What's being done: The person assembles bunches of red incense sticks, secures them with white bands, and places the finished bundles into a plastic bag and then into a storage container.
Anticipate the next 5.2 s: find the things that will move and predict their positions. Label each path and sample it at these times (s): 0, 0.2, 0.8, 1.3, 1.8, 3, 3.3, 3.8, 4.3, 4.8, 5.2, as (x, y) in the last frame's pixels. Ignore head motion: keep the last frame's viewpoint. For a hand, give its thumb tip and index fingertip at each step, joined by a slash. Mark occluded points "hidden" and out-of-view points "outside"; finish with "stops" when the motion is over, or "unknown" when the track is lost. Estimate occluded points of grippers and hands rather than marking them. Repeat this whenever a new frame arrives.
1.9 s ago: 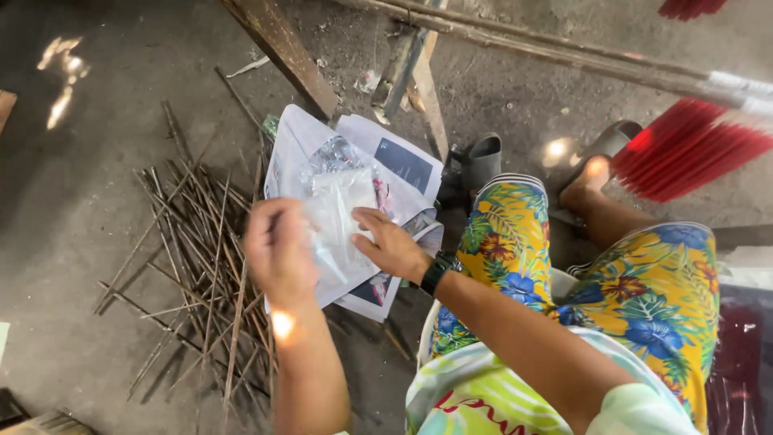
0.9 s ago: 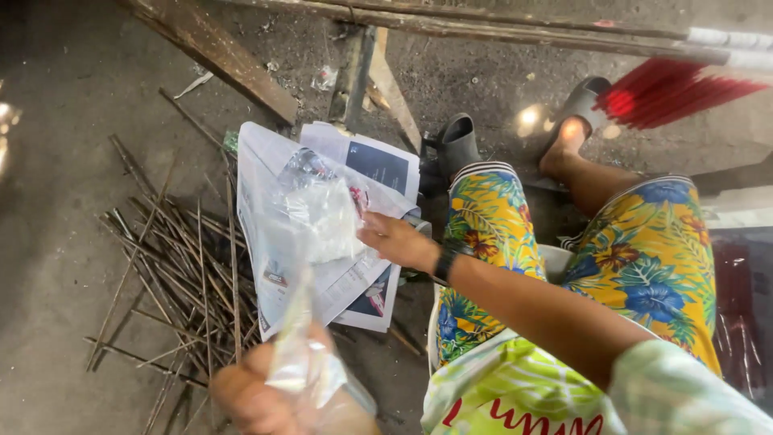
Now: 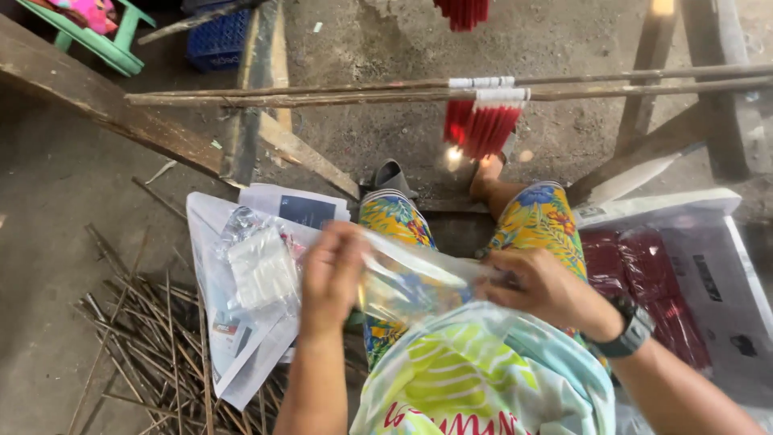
clear plastic bag: (411, 280) (418, 240) (473, 221) (503, 199) (478, 236) (476, 247) (479, 240) (490, 233) (490, 227) (474, 210) (469, 182)
bunch of red sticks with white tops: (492, 126) (492, 126) (492, 126) (492, 126) (498, 134) (491, 169) (489, 169) (487, 163) (475, 154) (477, 152) (474, 139)
left hand: (358, 237)/(367, 236) (312, 194)/(324, 203) (548, 252)/(518, 238) (464, 154)/(462, 149) (526, 106)/(512, 103) (515, 149)/(508, 135) (512, 145)/(508, 134) (512, 140)/(497, 132) (498, 139)/(475, 136) (463, 171)/(478, 164) (452, 160)/(461, 158)
right hand: (480, 295)/(488, 282) (513, 265)/(514, 269) (532, 221)/(529, 241) (542, 222)/(553, 230) (516, 247)/(521, 246) (513, 219)/(493, 226) (526, 212)/(504, 215) (511, 223)/(509, 200) (513, 211)/(524, 181) (492, 197)/(490, 172) (497, 180)/(489, 159)

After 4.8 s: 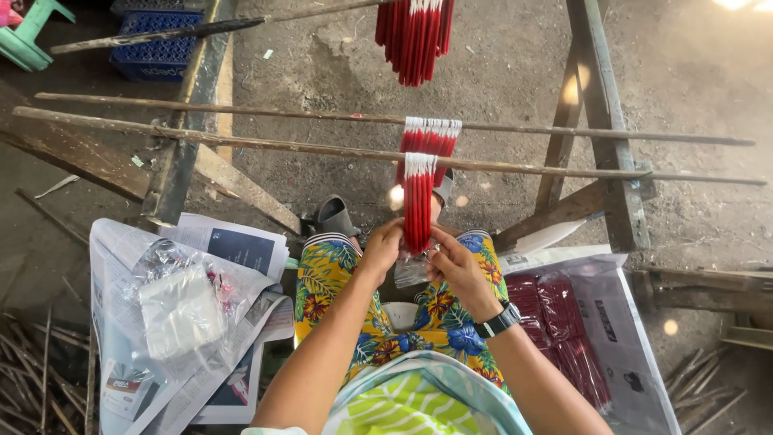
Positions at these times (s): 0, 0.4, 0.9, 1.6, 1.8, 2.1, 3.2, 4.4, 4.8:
clear plastic bag: (413, 263) (410, 233) (413, 214) (406, 235) (418, 230) (422, 219) (418, 261) (415, 252) (409, 253)
bunch of red sticks with white tops: (418, 205) (414, 191) (419, 184) (431, 193) (433, 198) (432, 193) (435, 195) (426, 195) (424, 196)
bunch of red sticks with white tops: (432, 143) (432, 143) (432, 143) (432, 143) (432, 143) (437, 146) (400, 203) (383, 189) (382, 191)
long thin wooden rod: (389, 120) (389, 120) (389, 120) (389, 120) (389, 120) (389, 120) (354, 138) (328, 139) (336, 142)
left hand: (404, 225)/(419, 219) (394, 211)/(402, 209) (390, 195)/(397, 192) (420, 206)/(427, 200) (420, 156)/(397, 122) (473, 155)/(465, 151) (424, 207)/(419, 189) (403, 177)/(376, 166) (406, 181)/(384, 176)
right hand: (430, 253)/(429, 228) (435, 235)/(428, 214) (437, 205)/(433, 201) (424, 235)/(434, 233) (427, 254)/(433, 253) (435, 245)/(437, 246) (429, 257)/(429, 258) (418, 270)/(407, 250) (424, 264)/(407, 247)

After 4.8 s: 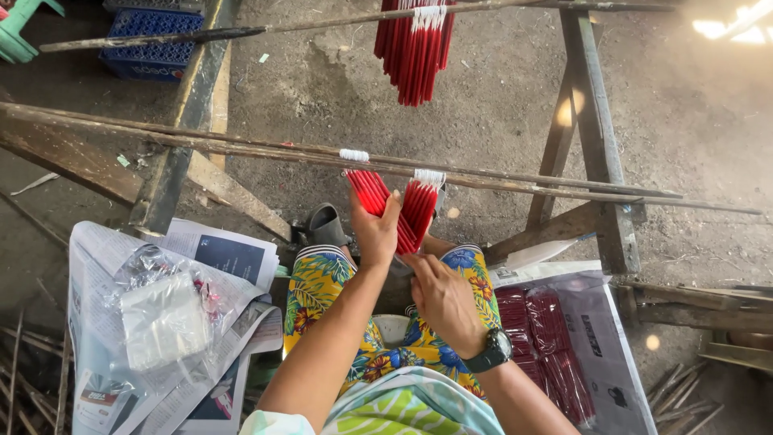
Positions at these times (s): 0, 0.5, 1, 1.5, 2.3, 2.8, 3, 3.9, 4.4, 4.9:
clear plastic bag: (402, 266) (401, 263) (393, 245) (398, 253) (402, 239) (408, 242) (409, 242) (426, 232) (421, 232) (432, 217)
bunch of red sticks with white tops: (419, 209) (431, 205) (426, 202) (422, 209) (421, 209) (413, 219) (412, 221) (412, 221) (405, 220) (420, 207)
bunch of red sticks with white tops: (378, 203) (395, 199) (399, 198) (394, 210) (400, 204) (393, 211) (392, 212) (403, 201) (397, 202) (413, 191)
long thin wooden rod: (332, 152) (346, 156) (369, 168) stops
left hand: (401, 194)/(380, 187) (420, 224)/(407, 208) (345, 178)/(396, 171) (383, 189)/(399, 213) (391, 198)/(400, 206) (395, 196)/(406, 202) (400, 195)/(412, 201) (416, 187)/(442, 206) (410, 165)/(433, 195) (395, 174)/(405, 181)
right hand: (417, 277)/(401, 260) (416, 248)/(415, 245) (405, 249)/(405, 247) (416, 251)/(416, 249) (422, 247)/(419, 245) (443, 214)/(442, 209) (442, 224)/(441, 218) (440, 230)/(434, 237) (437, 230)/(433, 230) (468, 204)/(457, 212)

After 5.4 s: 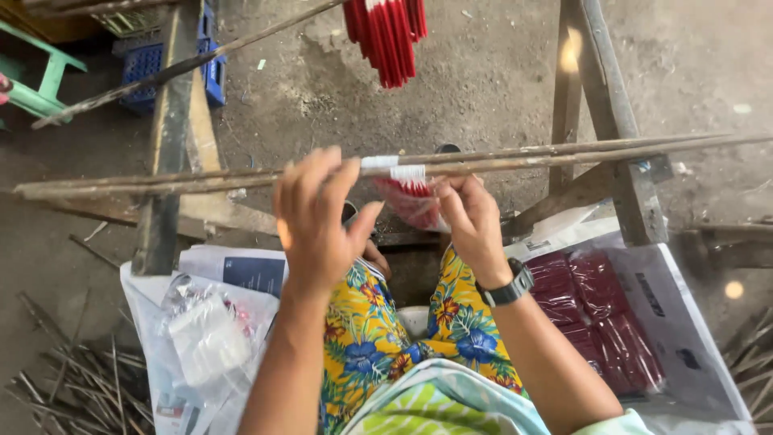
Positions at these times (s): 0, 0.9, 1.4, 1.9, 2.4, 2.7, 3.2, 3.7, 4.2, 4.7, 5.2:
clear plastic bag: (417, 208) outside outside outside outside outside outside (402, 429) outside outside outside
bunch of red sticks with white tops: (417, 197) outside outside outside outside outside outside outside outside outside outside
bunch of red sticks with white tops: (396, 190) outside outside outside outside outside outside (394, 422) outside outside outside
long thin wooden rod: (380, 173) outside outside outside outside outside outside outside hidden hidden hidden
long thin wooden rod: (356, 164) outside outside outside outside outside outside outside hidden hidden hidden
left hand: (378, 202)/(354, 163) outside outside outside outside outside outside outside outside outside outside
right hand: (443, 187)/(439, 198) outside outside (439, 432)/(438, 411) outside/(437, 434) outside outside/(434, 416) (426, 408)/(420, 394) outside/(403, 431) outside outside

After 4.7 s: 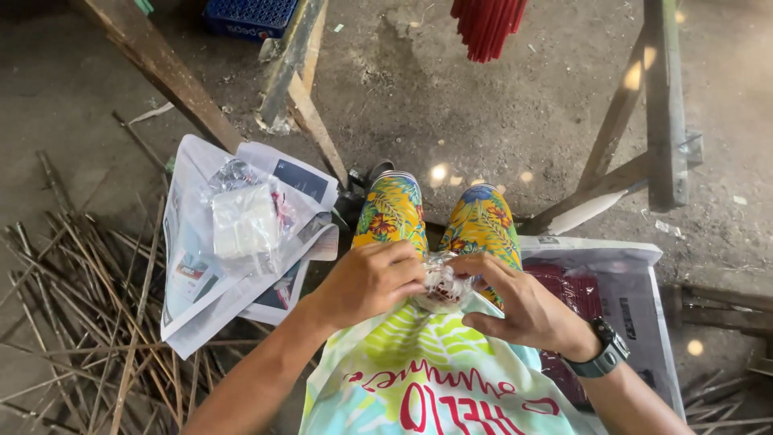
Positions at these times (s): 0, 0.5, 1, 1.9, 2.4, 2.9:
clear plastic bag: (441, 284) (436, 283) (453, 282) (430, 255) (450, 259) (474, 242)
bunch of red sticks with white tops: (442, 290) (436, 288) (443, 299) (438, 267) (456, 275) (480, 249)
bunch of red sticks with white tops: (440, 278) (434, 276) (441, 286) (419, 266) (437, 272) (472, 238)
left hand: (424, 289)/(415, 283) (416, 292)/(412, 286) (426, 278)/(429, 273) (411, 204)/(428, 208) (462, 212)/(461, 208) (482, 192)/(476, 218)
right hand: (460, 320)/(453, 271) (466, 295)/(447, 275) (517, 324)/(524, 221) (437, 272)/(433, 262) (437, 274)/(440, 264) (461, 268)/(459, 260)

